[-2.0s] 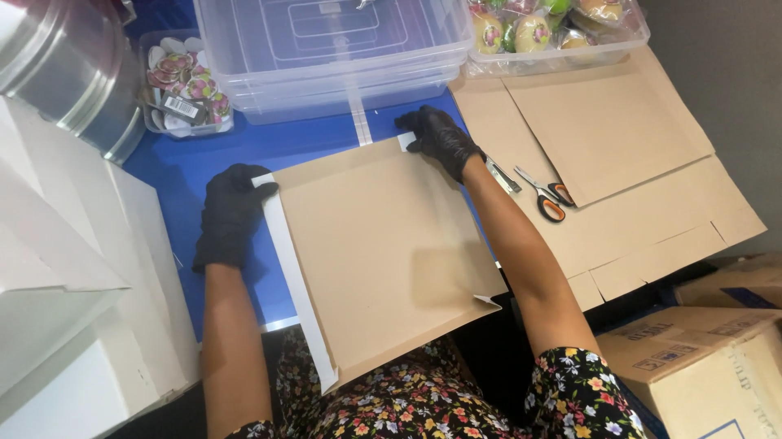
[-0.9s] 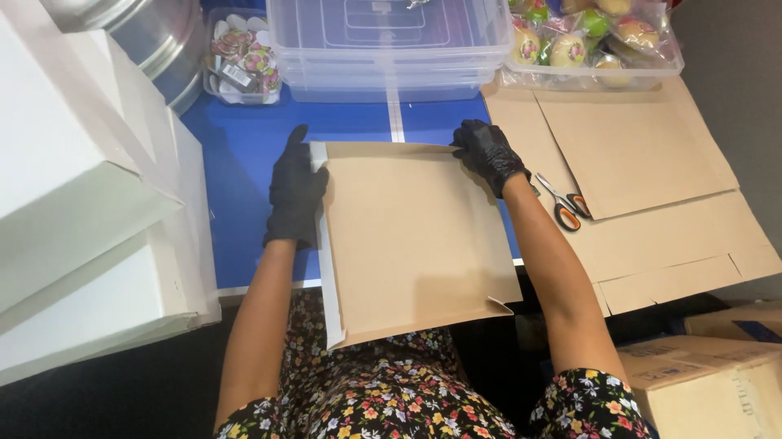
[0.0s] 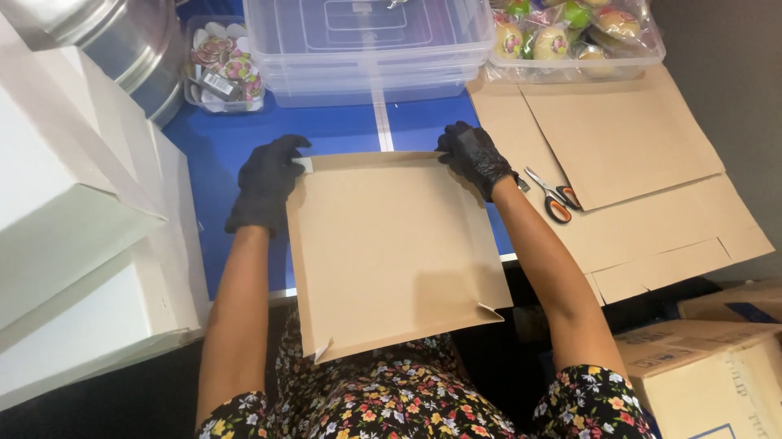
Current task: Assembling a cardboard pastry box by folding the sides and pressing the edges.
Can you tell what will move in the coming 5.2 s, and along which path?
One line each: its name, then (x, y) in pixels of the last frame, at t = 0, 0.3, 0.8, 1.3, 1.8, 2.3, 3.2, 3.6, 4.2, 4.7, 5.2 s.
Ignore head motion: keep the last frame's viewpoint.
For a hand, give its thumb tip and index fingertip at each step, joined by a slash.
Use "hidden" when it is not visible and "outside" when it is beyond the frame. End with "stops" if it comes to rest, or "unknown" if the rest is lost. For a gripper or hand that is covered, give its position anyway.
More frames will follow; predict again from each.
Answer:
brown cardboard box blank with white-backed flaps: (395, 250) (395, 251) (390, 251) (391, 248) (389, 250) (386, 250) (384, 253) (378, 242) (406, 227) (396, 237) (399, 236)
left hand: (300, 166)/(306, 143) (311, 160)/(311, 154) (327, 184)/(323, 176) (332, 211)/(336, 169) (359, 197)/(352, 163) (376, 196)/(370, 161) (370, 195)/(371, 162) (366, 186)/(367, 154) (362, 224)/(341, 196) (331, 191)/(330, 170) (330, 192)/(340, 167)
right hand: (438, 158)/(439, 143) (438, 166)/(433, 155) (434, 180)/(439, 160) (427, 175)/(421, 155) (410, 190)/(393, 158) (382, 197)/(375, 158) (377, 190)/(378, 158) (376, 180)/(377, 146) (353, 174)/(335, 157) (342, 199)/(330, 187) (443, 138)/(437, 132)

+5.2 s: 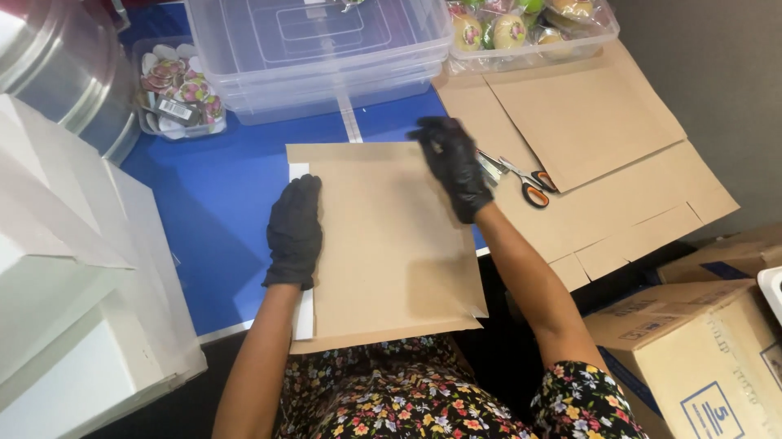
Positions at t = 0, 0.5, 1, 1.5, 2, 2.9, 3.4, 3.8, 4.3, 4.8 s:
brown cardboard box blank with white-backed flaps: (384, 244) (382, 243) (379, 239) (379, 245) (384, 249) (380, 266) (378, 268) (347, 261) (349, 260) (352, 242)
left hand: (308, 209)/(315, 182) (303, 212)/(311, 184) (309, 203)/(310, 180) (310, 204)/(310, 182) (301, 199)/(296, 163) (306, 195)/(306, 176) (318, 195)/(315, 172) (265, 200)/(255, 184) (265, 198)/(257, 184) (294, 197)/(280, 177)
right hand: (415, 143)/(408, 138) (436, 165)/(442, 140) (405, 160)/(382, 128) (320, 163)/(312, 158) (305, 176)/(301, 172) (398, 196)/(385, 178) (360, 207)/(341, 184) (307, 195)/(289, 178) (351, 199)/(356, 158) (323, 193)/(328, 152)

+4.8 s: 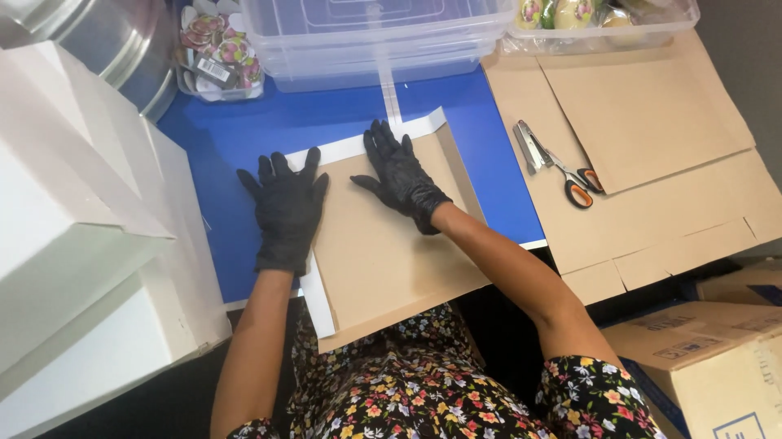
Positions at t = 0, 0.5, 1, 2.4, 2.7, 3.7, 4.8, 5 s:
brown cardboard box blank with white-backed flaps: (381, 229) (408, 218) (413, 218) (405, 212) (407, 219) (401, 233) (390, 254) (408, 244)
left hand: (326, 177)/(314, 155) (358, 202)/(321, 177) (380, 190)/(371, 154) (367, 205)/(338, 175) (346, 186)/(328, 177) (327, 138)/(344, 124) (320, 159)/(329, 145) (332, 156)/(342, 145)
right hand: (356, 176)/(364, 132) (360, 171)/(348, 141) (366, 169)/(363, 157) (480, 146)/(477, 132) (447, 141)/(441, 127) (502, 168)/(479, 148) (462, 180)/(459, 161) (464, 160)/(466, 150)

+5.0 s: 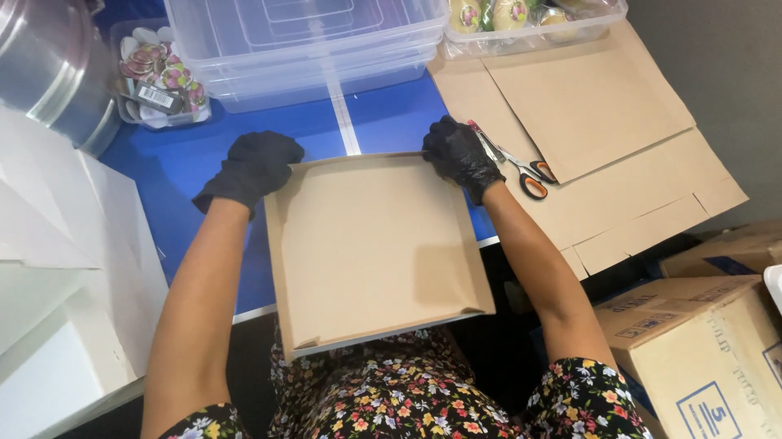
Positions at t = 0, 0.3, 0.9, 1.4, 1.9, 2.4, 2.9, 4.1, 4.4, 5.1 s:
brown cardboard box blank with white-backed flaps: (374, 251) (370, 242) (369, 237) (363, 237) (360, 236) (364, 236) (360, 237) (356, 246) (386, 244) (386, 244)
left hand: (287, 171)/(298, 160) (292, 159)/(290, 158) (295, 169)/(290, 161) (324, 205)/(332, 154) (355, 182)/(330, 147) (358, 186)/(307, 156) (345, 189)/(296, 153) (349, 197)/(340, 162) (348, 228)/(325, 191) (332, 207)/(328, 186)
right hand: (421, 163)/(422, 153) (419, 150)/(428, 144) (418, 171)/(416, 154) (403, 193)/(368, 150) (366, 189)/(344, 150) (410, 186)/(412, 145) (369, 198)/(336, 158) (337, 186)/(345, 142) (332, 191)/(312, 169) (331, 169)/(319, 156)

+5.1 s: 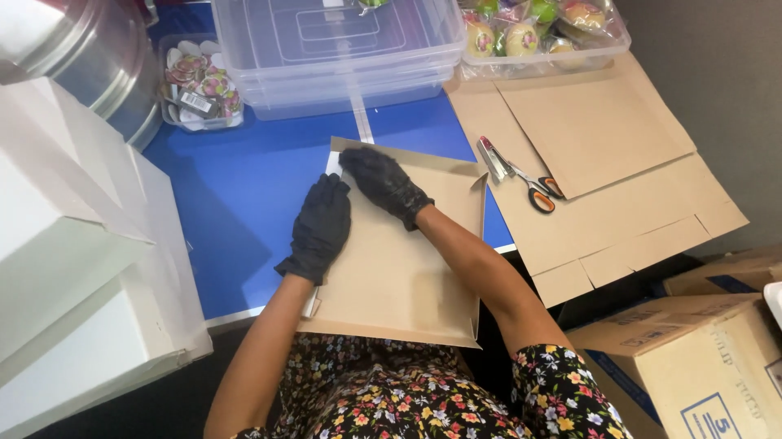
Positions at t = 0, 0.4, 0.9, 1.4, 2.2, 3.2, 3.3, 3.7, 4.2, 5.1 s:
brown cardboard box blank with white-backed flaps: (397, 244) (398, 247) (394, 247) (382, 251) (386, 249) (380, 254) (382, 257) (390, 260) (385, 257) (385, 249)
left hand: (347, 207)/(344, 186) (343, 161)/(329, 153) (318, 153)/(315, 149) (315, 162)/(305, 151) (304, 167)/(298, 156) (317, 167)/(322, 145) (331, 176)/(341, 162) (353, 192)/(348, 166) (367, 207)/(358, 178) (386, 203)/(365, 164)
right hand: (349, 170)/(339, 157) (358, 152)/(353, 147) (359, 161)/(353, 152) (329, 173)/(324, 168) (456, 169)/(451, 163) (436, 178)/(441, 175) (426, 176)/(435, 176) (414, 181)/(416, 174) (377, 177)/(375, 170) (401, 200)/(386, 162)

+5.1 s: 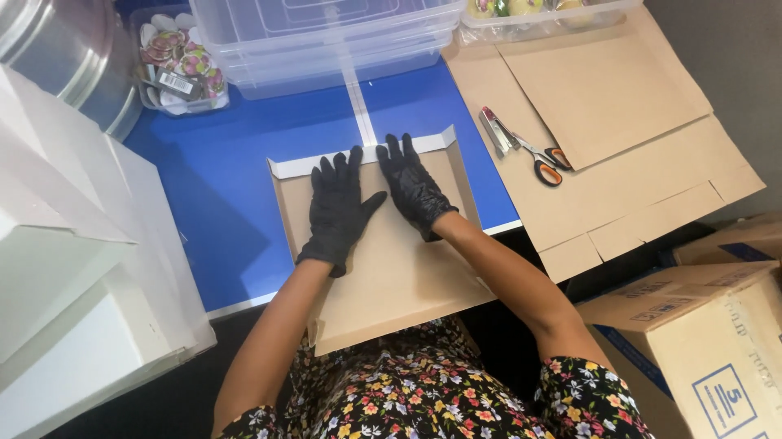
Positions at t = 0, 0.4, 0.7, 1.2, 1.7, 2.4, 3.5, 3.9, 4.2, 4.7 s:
brown cardboard box blank with white-backed flaps: (384, 239) (382, 243) (379, 239) (380, 238) (381, 238) (379, 239) (367, 229) (368, 232) (364, 229) (350, 244)
left hand: (382, 192)/(359, 151) (382, 194)/(352, 148) (379, 193)/(336, 146) (367, 196)/(329, 152) (364, 194)/(344, 154) (367, 198)/(333, 154) (368, 124)/(366, 122) (368, 132)/(366, 123) (363, 140)/(372, 122) (390, 128)/(386, 114)
right hand: (399, 187)/(381, 147) (377, 190)/(363, 157) (375, 180)/(368, 145) (393, 188)/(395, 148) (357, 193)/(358, 150) (389, 178)/(390, 144) (409, 119)/(413, 102) (408, 115)/(411, 104) (396, 113)/(399, 96) (386, 124)/(389, 104)

